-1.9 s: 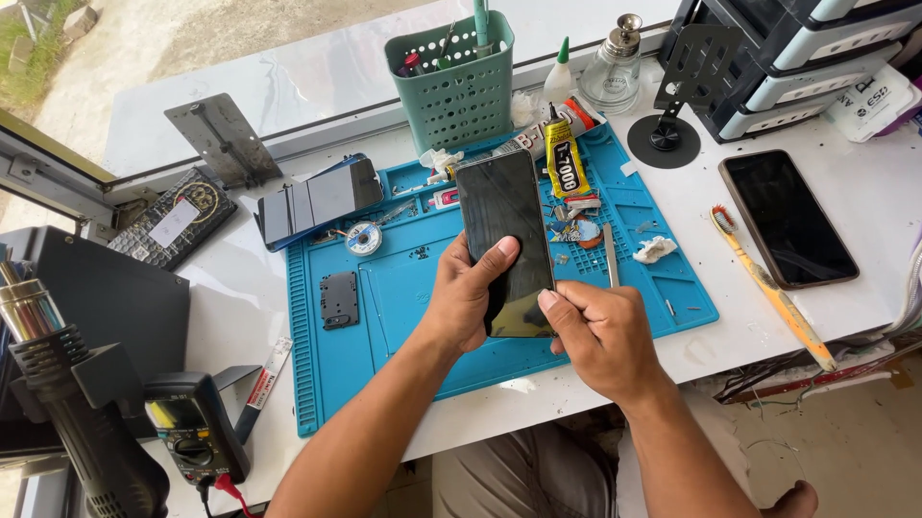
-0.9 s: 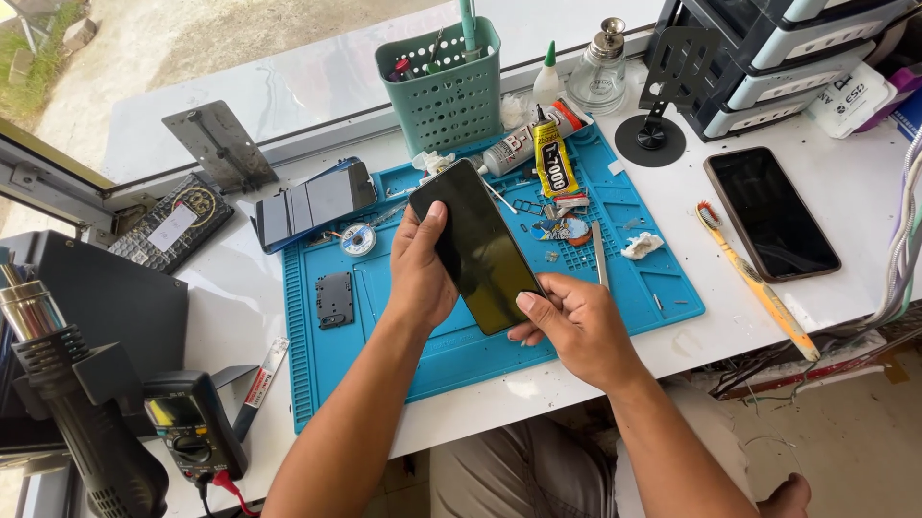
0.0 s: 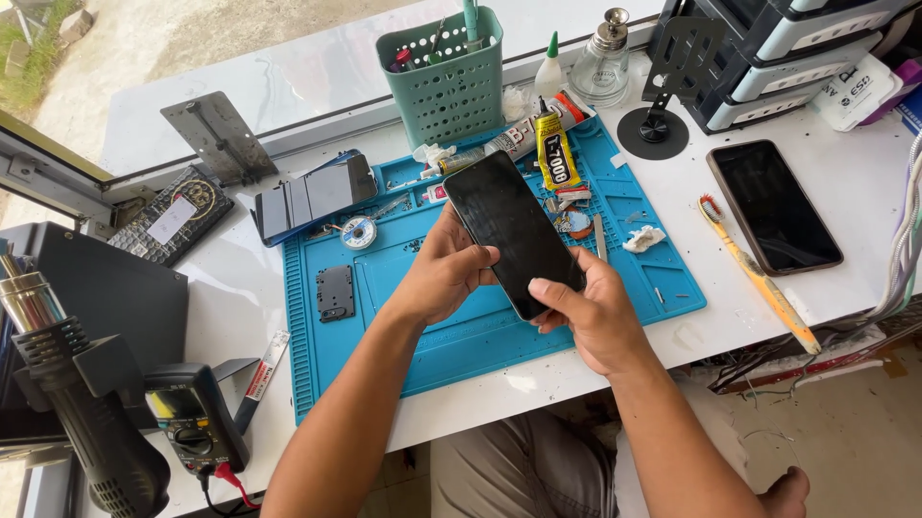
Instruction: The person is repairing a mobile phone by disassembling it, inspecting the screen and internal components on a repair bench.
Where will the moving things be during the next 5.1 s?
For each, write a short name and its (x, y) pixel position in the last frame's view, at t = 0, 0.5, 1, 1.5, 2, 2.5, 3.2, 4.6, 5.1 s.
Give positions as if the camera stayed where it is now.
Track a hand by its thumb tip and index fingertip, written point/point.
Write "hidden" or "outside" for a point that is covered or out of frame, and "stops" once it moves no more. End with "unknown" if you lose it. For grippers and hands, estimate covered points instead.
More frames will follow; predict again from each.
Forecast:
black smartphone with silver edge: (514, 235) (511, 244) (506, 245) (480, 273) (487, 301) (489, 306) (492, 308) (504, 307) (503, 307)
left hand: (496, 249)/(492, 203) (447, 201)/(465, 194) (448, 202)/(460, 189) (455, 211)/(460, 186) (480, 234)/(496, 217) (531, 288)/(498, 227) (535, 287)/(505, 229) (510, 255)/(503, 239) (509, 255)/(506, 243)
right hand: (531, 283)/(538, 272) (525, 296)/(537, 270) (524, 302)/(534, 278) (526, 333)/(534, 279) (587, 314)/(567, 317) (598, 306)/(591, 327) (577, 319)/(579, 322) outside (917, 59)/(910, 61)

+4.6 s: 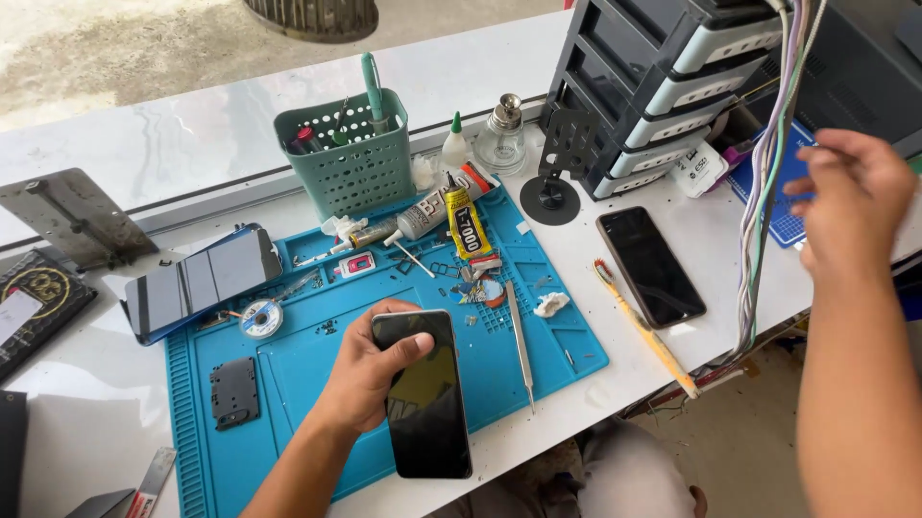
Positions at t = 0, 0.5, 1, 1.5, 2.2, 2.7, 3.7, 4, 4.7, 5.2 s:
black smartphone with silver edge: (424, 391) (422, 392) (421, 387) (423, 384) (422, 371) (419, 369) (425, 370) (429, 371) (432, 382) (429, 404)
left hand: (425, 338)/(418, 318) (425, 339)/(421, 321) (427, 333)/(420, 318) (431, 327)/(425, 310) (425, 320)/(417, 304) (430, 319)/(420, 304) (438, 322)/(426, 307) (443, 325)/(432, 312) (445, 326)/(434, 314) (437, 336)/(434, 328)
right hand: (819, 155)/(817, 137) (734, 143)/(730, 144) (738, 164)/(737, 161) unknown

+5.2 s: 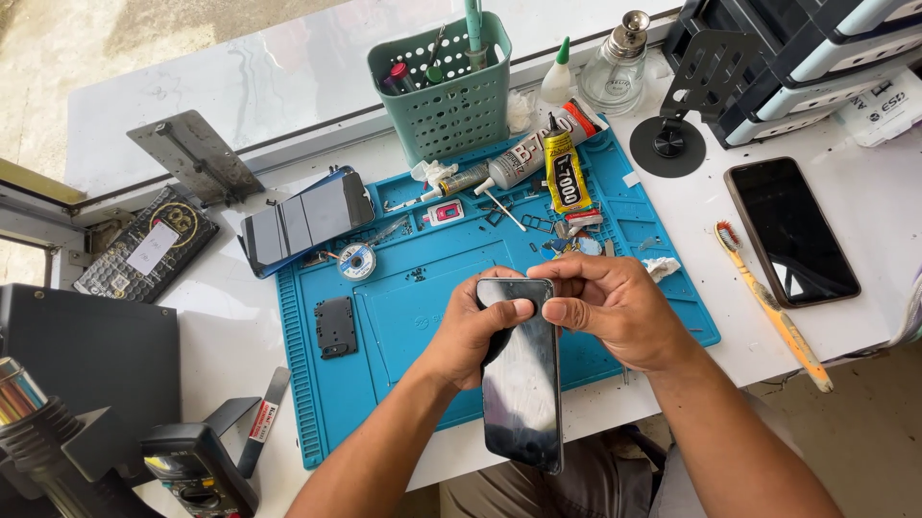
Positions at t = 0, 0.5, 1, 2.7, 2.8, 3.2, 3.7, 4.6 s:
black smartphone with silver edge: (520, 371) (509, 369) (508, 287) stops
left hand: (534, 304)/(529, 293) (523, 295)/(521, 292) (532, 291)/(535, 276) (529, 290)/(523, 278) (525, 287)/(517, 272) (528, 292)/(517, 273) (526, 288)/(517, 267) (532, 288)/(511, 284)
right hand: (544, 303)/(535, 275) (547, 291)/(535, 273) (536, 322)/(532, 320) unknown

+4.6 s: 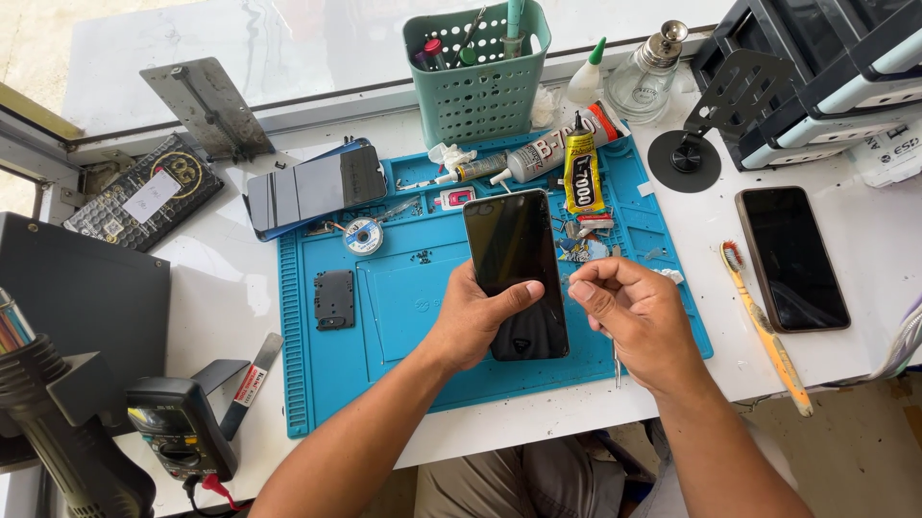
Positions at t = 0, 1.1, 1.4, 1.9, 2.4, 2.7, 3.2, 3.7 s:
black smartphone with silver edge: (517, 275) (517, 276) (517, 277) (517, 283) (523, 298) (525, 309) (501, 268) (519, 250)
left hand: (548, 281)/(527, 275) (550, 281)/(522, 285) (555, 278)/(526, 283) (554, 283)/(531, 285) (558, 295)/(548, 291) (558, 303)/(549, 307) (516, 262)/(505, 262) (546, 296)/(557, 269)
right hand: (581, 282)/(571, 282) (564, 279)/(563, 278) (563, 279)/(566, 277) (554, 292)/(558, 267) (561, 298)/(557, 298) (555, 302)/(557, 311) (533, 351)/(530, 295) (647, 317)/(648, 268)

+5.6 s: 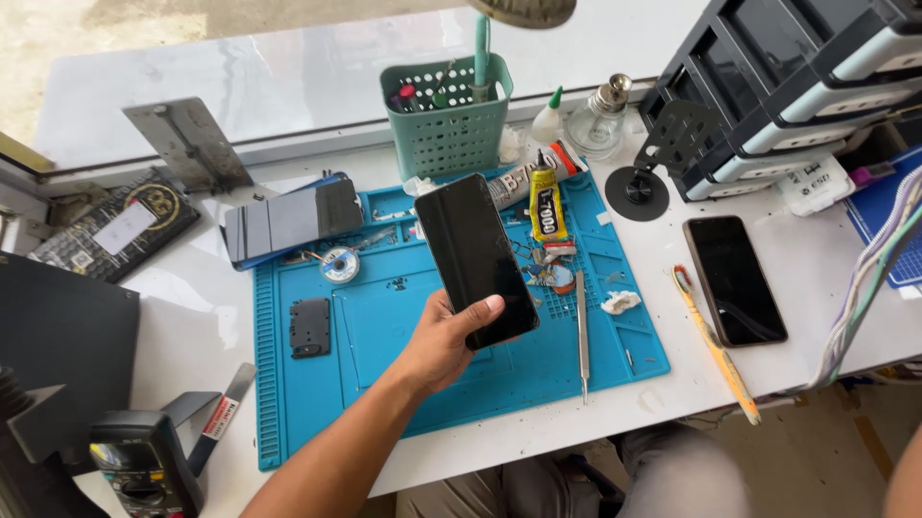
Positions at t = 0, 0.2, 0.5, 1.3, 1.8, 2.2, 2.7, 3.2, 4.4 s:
black smartphone with silver edge: (477, 262) (483, 266) (484, 268) (494, 271) (501, 277) (500, 277) (502, 279) (505, 282) (515, 301)
left hand: (509, 294)/(510, 294) (509, 306)/(512, 298) (516, 304)/(511, 312) (534, 306)/(502, 331) (540, 315)/(510, 337) (535, 316)/(511, 335) (536, 317)/(509, 335) (537, 323)/(510, 339) (522, 332)/(527, 344)

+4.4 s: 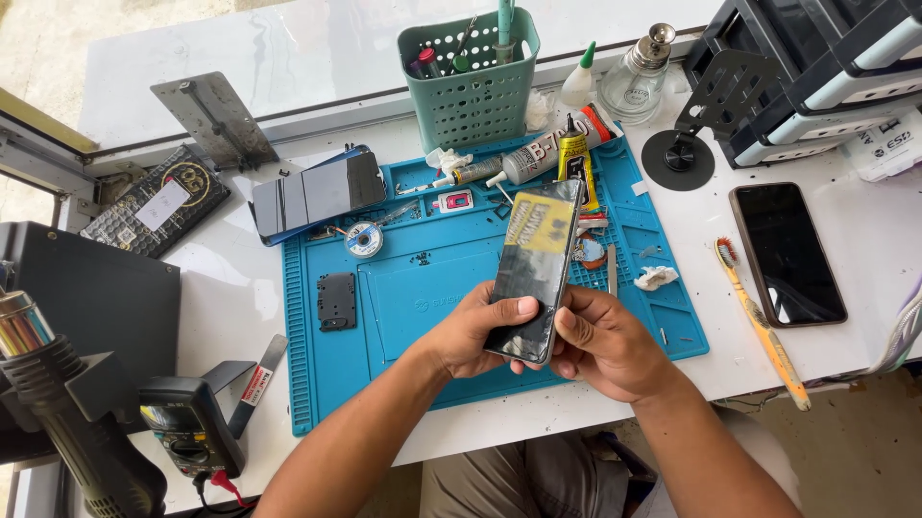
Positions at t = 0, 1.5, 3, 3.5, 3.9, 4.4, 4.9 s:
black smartphone with silver edge: (534, 273) (508, 284) (513, 276) (501, 271) (504, 280) (491, 267) (472, 258)
left hand: (540, 306)/(546, 318) (531, 297)/(532, 265) (541, 298)/(531, 271) (532, 291)/(522, 265) (528, 306)/(520, 285) (513, 286)/(509, 267) (494, 279)/(497, 258)
right hand: (552, 311)/(547, 330) outside unknown

